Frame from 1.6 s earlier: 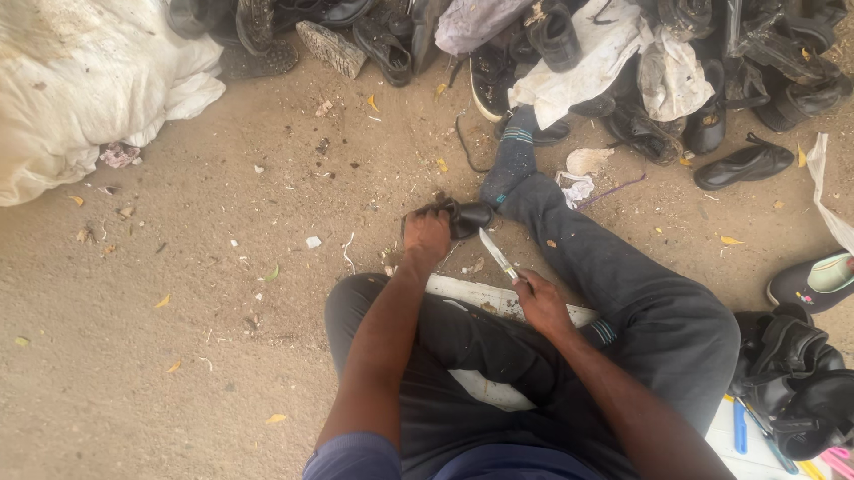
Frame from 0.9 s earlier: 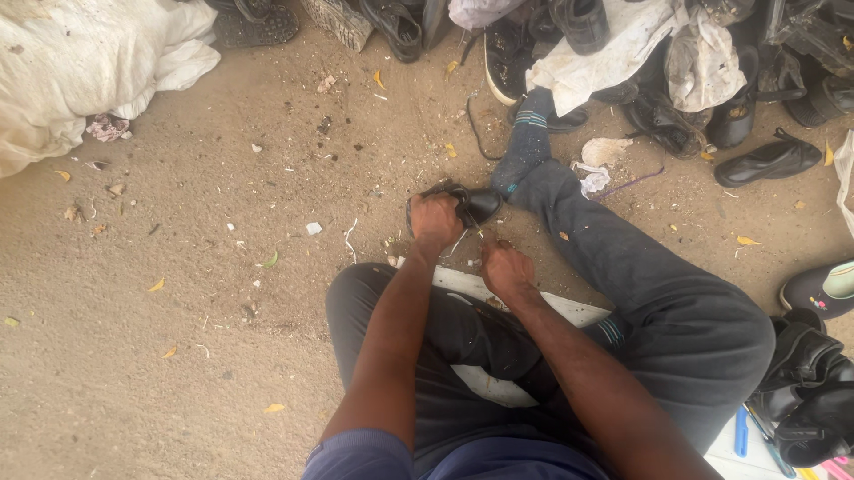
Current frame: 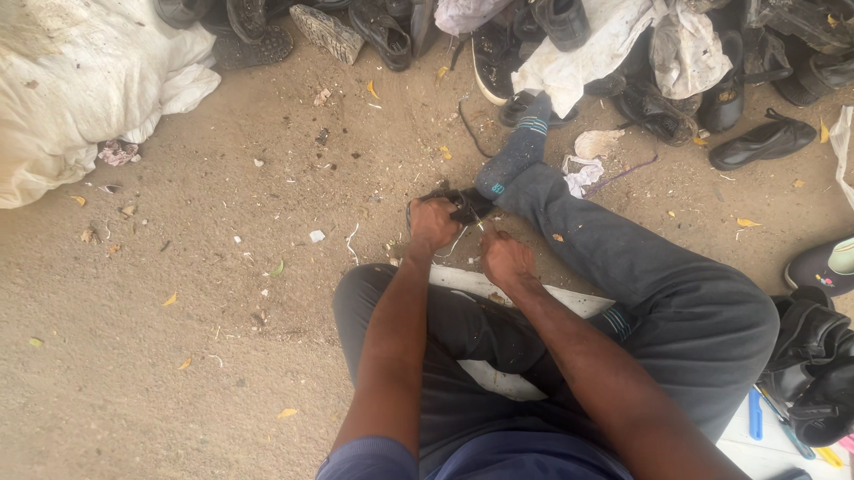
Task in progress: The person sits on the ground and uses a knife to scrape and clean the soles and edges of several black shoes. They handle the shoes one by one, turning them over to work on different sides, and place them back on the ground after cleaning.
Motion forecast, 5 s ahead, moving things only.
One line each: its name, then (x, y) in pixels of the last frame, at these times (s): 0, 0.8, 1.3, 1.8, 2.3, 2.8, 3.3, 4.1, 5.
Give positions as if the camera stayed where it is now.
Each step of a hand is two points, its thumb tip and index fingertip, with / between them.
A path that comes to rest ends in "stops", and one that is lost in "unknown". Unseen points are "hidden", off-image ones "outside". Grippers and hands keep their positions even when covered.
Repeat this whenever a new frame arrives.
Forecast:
small black shoe: (462, 207) (465, 208) (467, 209) (468, 211) (470, 206) (477, 209) (490, 223) (495, 229) (508, 231)
knife with a steel blade: (480, 227) (484, 239) (476, 248) (471, 253) (463, 255) (469, 260) (490, 270) (489, 286) (532, 277)
left hand: (459, 225)/(455, 213) (463, 223)/(459, 211) (461, 223)/(459, 209) (461, 222)/(457, 210) (464, 219)/(463, 205) (474, 219)/(465, 216) (492, 226)/(488, 218) (486, 218)/(479, 217) (525, 260)/(522, 249)
right hand: (486, 242)/(489, 231) (489, 254)/(492, 244) (481, 263)/(477, 256) (472, 254)/(464, 252) (460, 265)/(462, 257) (467, 268)/(463, 269) (490, 275)/(487, 281) (483, 285)/(476, 279) (530, 288)/(523, 294)

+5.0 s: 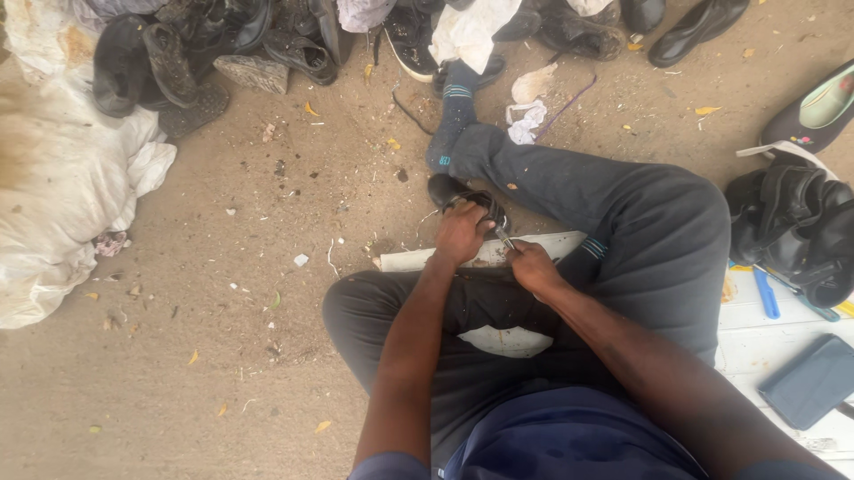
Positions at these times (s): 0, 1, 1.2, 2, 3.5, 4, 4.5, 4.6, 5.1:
small black shoe: (467, 201) (414, 214) (414, 217) (411, 212) (428, 216) (436, 201) (435, 197) stops
knife with a steel blade: (504, 239) (487, 220) (483, 219) (470, 221) (481, 248) (473, 243) (482, 231) (481, 221) (469, 213)
left hand: (491, 224)/(486, 215) (455, 192)/(449, 194) (458, 193)/(451, 192) (449, 191)/(445, 188) (441, 175)/(438, 177) (449, 222)/(439, 203) (456, 215)/(438, 195) (453, 211)/(434, 192) (448, 206)/(432, 189)
right hand: (505, 249)/(502, 257) (501, 230)/(502, 231) (495, 226)/(495, 222) (474, 235)/(476, 239) (484, 257)/(488, 253) (484, 257)/(486, 255) (488, 242)/(490, 236) (491, 236)/(489, 231) (481, 228)/(483, 227)

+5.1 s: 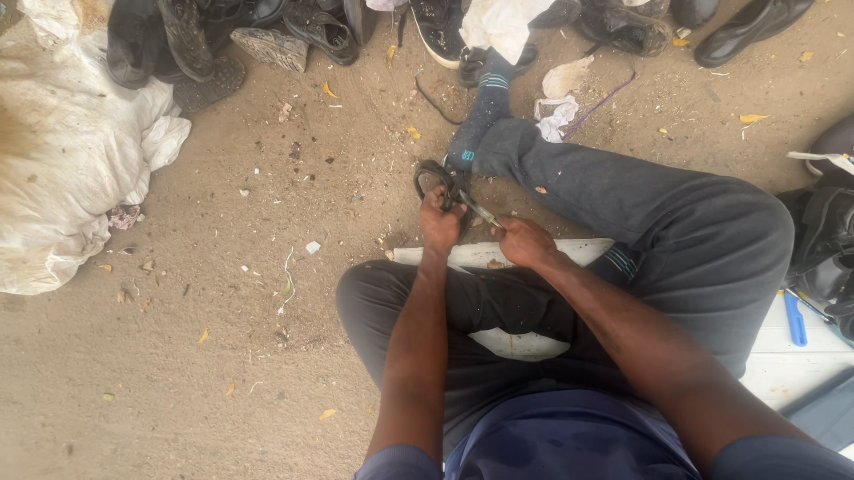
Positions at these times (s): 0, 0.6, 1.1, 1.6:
small black shoe: (450, 191) (458, 199) (475, 203) (468, 206)
knife with a steel blade: (484, 215) (486, 254) (487, 249) (511, 239)
black leather shoe upper piece: hidden hidden (436, 200) (409, 205)
left hand: (463, 205)/(448, 186) (462, 203)/(448, 189) (455, 204)/(443, 200) (442, 217)/(419, 211)
right hand: (495, 230)/(497, 229) (487, 265)/(491, 266) (484, 263)/(494, 259) (506, 273)/(514, 259)

